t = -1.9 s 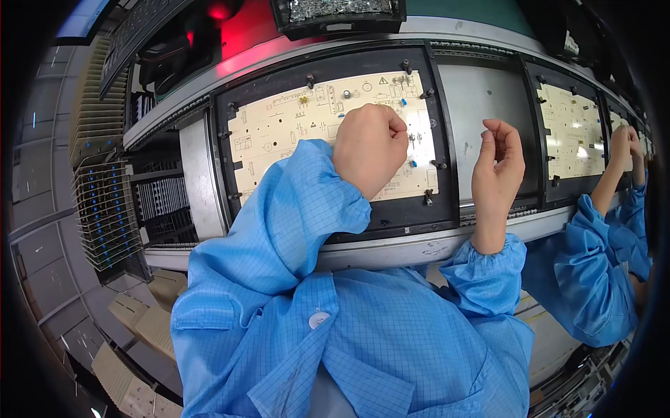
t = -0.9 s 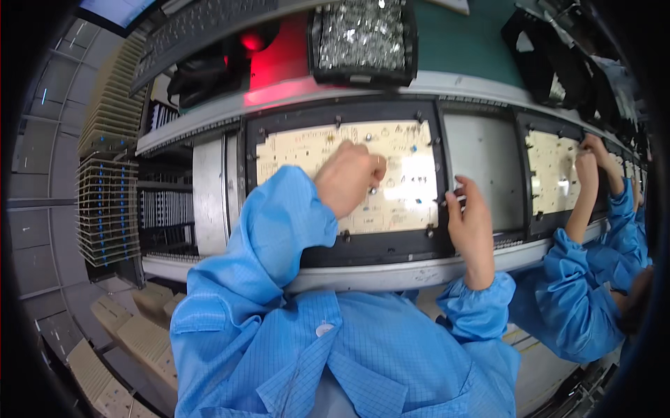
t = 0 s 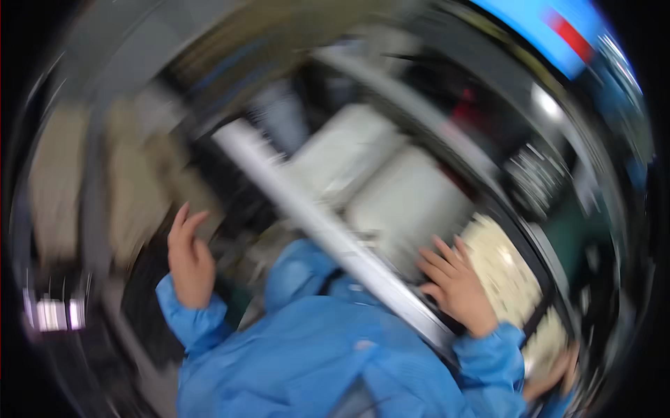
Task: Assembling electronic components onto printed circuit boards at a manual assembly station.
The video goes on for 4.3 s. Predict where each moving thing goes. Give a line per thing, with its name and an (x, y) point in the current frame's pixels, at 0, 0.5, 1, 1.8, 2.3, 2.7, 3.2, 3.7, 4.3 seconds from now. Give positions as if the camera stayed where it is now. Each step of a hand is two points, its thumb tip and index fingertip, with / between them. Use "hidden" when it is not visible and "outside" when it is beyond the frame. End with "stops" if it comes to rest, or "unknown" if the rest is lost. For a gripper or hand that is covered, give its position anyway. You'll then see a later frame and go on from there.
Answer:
black carrier tray: hidden (179, 305) (169, 287) (395, 182) (383, 178) stops
cream circuit board: hidden hidden hidden hidden hidden (202, 73) (162, 119) (401, 154) (403, 189)
left hand: (194, 242)/(203, 215) (153, 342)/(158, 353) (141, 345)/(146, 339) (317, 143)/(308, 148) (289, 112)/(268, 85) (213, 80)/(191, 67) (157, 151)/(130, 127) (350, 84)/(366, 62) (364, 120)/(381, 106)
right hand: (424, 290)/(425, 264) (231, 262)/(227, 253) (206, 277)/(199, 257) (428, 269)/(443, 255) (455, 267)/(482, 240) (441, 227)/(440, 191) (207, 167)/(182, 126) (475, 210)/(511, 183) (466, 237)/(487, 210)

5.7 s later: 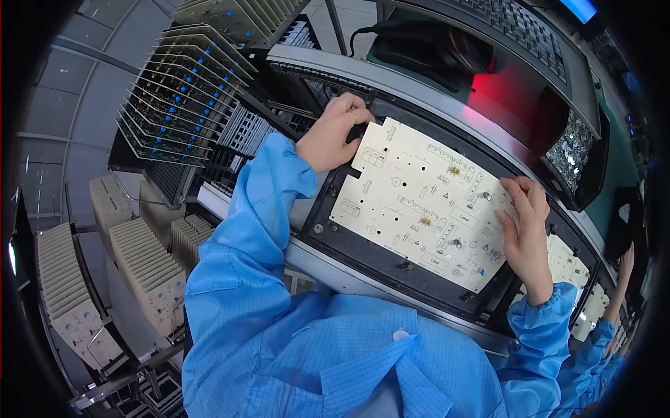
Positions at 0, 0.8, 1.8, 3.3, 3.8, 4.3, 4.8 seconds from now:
black carrier tray: (419, 209) (425, 212) (436, 216) stops
cream circuit board: (424, 204) (427, 209) (436, 212) stops
left hand: (366, 140)/(371, 123) (335, 127)/(346, 115) (375, 204)/(385, 172) (373, 148)/(377, 141) (343, 188)/(355, 180) (350, 201)/(353, 193) (333, 226)/(344, 224)
right hand: (509, 218)/(507, 184) (501, 211)/(498, 185) (499, 267)/(493, 240) (529, 203)/(528, 181) (529, 230)/(529, 229) (427, 290)/(437, 273) (467, 271)/(474, 259)

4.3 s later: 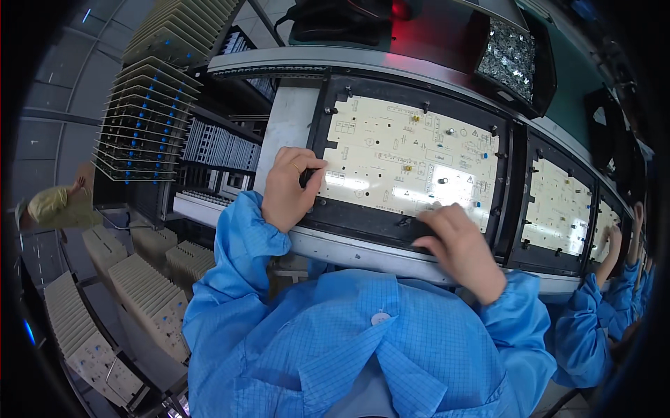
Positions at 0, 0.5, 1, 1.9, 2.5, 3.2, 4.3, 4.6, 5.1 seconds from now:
black carrier tray: (410, 165) (410, 165) (410, 165) (410, 165) (410, 165) (410, 165) (412, 168) (386, 161) (400, 160)
cream circuit board: (410, 160) (410, 160) (410, 160) (410, 160) (410, 160) (410, 160) (413, 165) (387, 158) (401, 156)
bunch of small metal terminals: hidden hidden hidden hidden (497, 57) (497, 61) (474, 153) (446, 165) (446, 165)
left hand: (320, 173)/(321, 163) (310, 201)/(319, 195) (339, 203)/(355, 190) (376, 238)/(397, 227) (446, 411)/(467, 383) outside/(435, 396) (317, 175)/(314, 157) (293, 171)/(287, 155) (449, 148)/(448, 138)
right hand: (423, 239)/(426, 218) (457, 208)/(461, 193) (468, 238)/(476, 237) (531, 156)/(525, 137) (504, 58)/(497, 52) (503, 60)/(497, 53) (480, 155)/(478, 146) (500, 177)/(498, 171) (478, 173)/(477, 172)

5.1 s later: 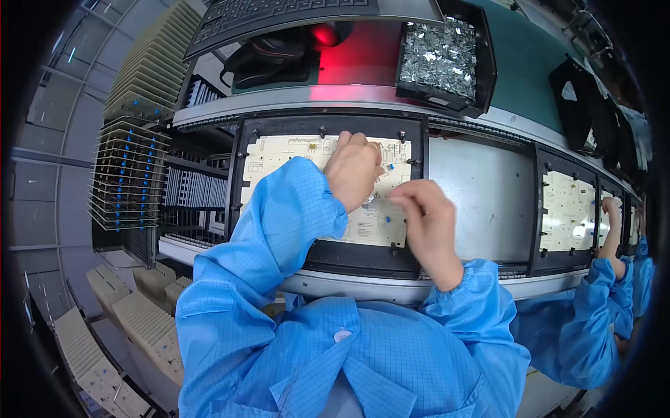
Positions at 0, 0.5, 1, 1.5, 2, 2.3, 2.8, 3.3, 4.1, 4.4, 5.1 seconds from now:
left hand: (377, 170)/(374, 160) (382, 139)/(381, 136) (383, 145)/(379, 143) (381, 155)/(377, 150) (373, 172)/(373, 168) (360, 146)/(364, 140) (370, 137)/(372, 130) (387, 143)/(386, 138) (382, 136)/(379, 128) (362, 177)/(359, 171) (348, 176)/(348, 170)
right hand: (403, 193)/(400, 192) (443, 174)/(443, 168) (439, 171)/(439, 164) (426, 155)/(427, 151) (409, 143)/(419, 123) (407, 141)/(415, 121) (379, 174)/(378, 169) (391, 189)/(385, 186) (377, 188)/(375, 181) (426, 147)/(423, 144) (420, 142)/(431, 124)

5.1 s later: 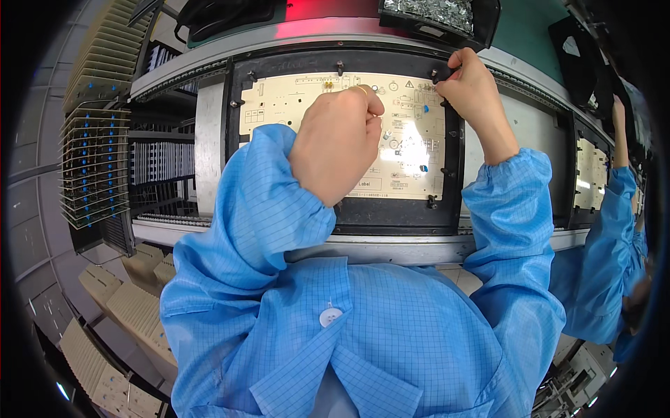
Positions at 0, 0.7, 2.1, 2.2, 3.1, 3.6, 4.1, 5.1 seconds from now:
left hand: (372, 120)/(371, 113) (360, 139)/(362, 130) (418, 147)/(418, 140) (423, 148)/(425, 143) (407, 140)/(406, 134) (369, 116)/(368, 115) (364, 118)/(363, 116) (417, 142)/(418, 135)
right hand: (443, 82)/(454, 64) (432, 116)/(433, 103) (472, 128)/(474, 121) (462, 131)/(463, 124) (442, 144)/(446, 137) (445, 142)/(456, 137) (446, 140)/(448, 134) (479, 140)/(474, 135)

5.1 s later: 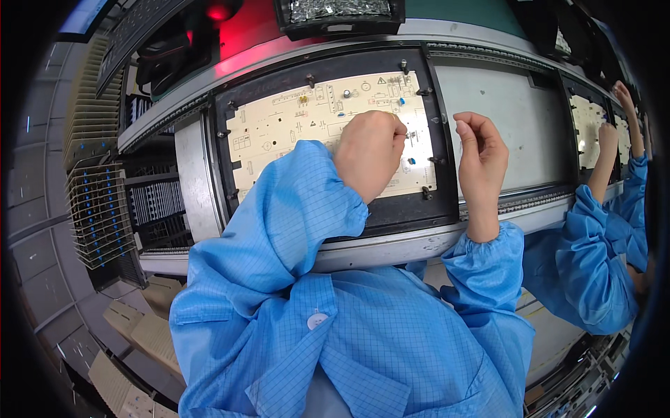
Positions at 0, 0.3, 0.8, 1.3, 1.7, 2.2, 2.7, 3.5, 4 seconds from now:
black carrier tray: (333, 144) (333, 144) (333, 144) (333, 144) (333, 144) (333, 144) (327, 145) (477, 127) (477, 127)
cream circuit board: (333, 138) (333, 138) (333, 138) (333, 138) (333, 138) (333, 138) (328, 140) (475, 126) (475, 126)
black carrier tray: hidden hidden hidden hidden hidden hidden hidden (227, 369) (254, 380)
left hand: (399, 138)/(399, 131) (400, 138)/(400, 132) (371, 119)/(368, 113) (371, 139)/(368, 133) (369, 162)/(375, 155) (360, 161)/(375, 147) (354, 22)/(353, 17) (204, 378)/(198, 380) (279, 410)/(293, 411)
right hand: (462, 123)/(456, 119) (460, 124)/(458, 120) (432, 133)/(433, 128) (429, 131)/(429, 124) (400, 148)/(391, 139) outside (452, 137)/(460, 112) (336, 141)/(314, 126) (238, 369)/(232, 360)

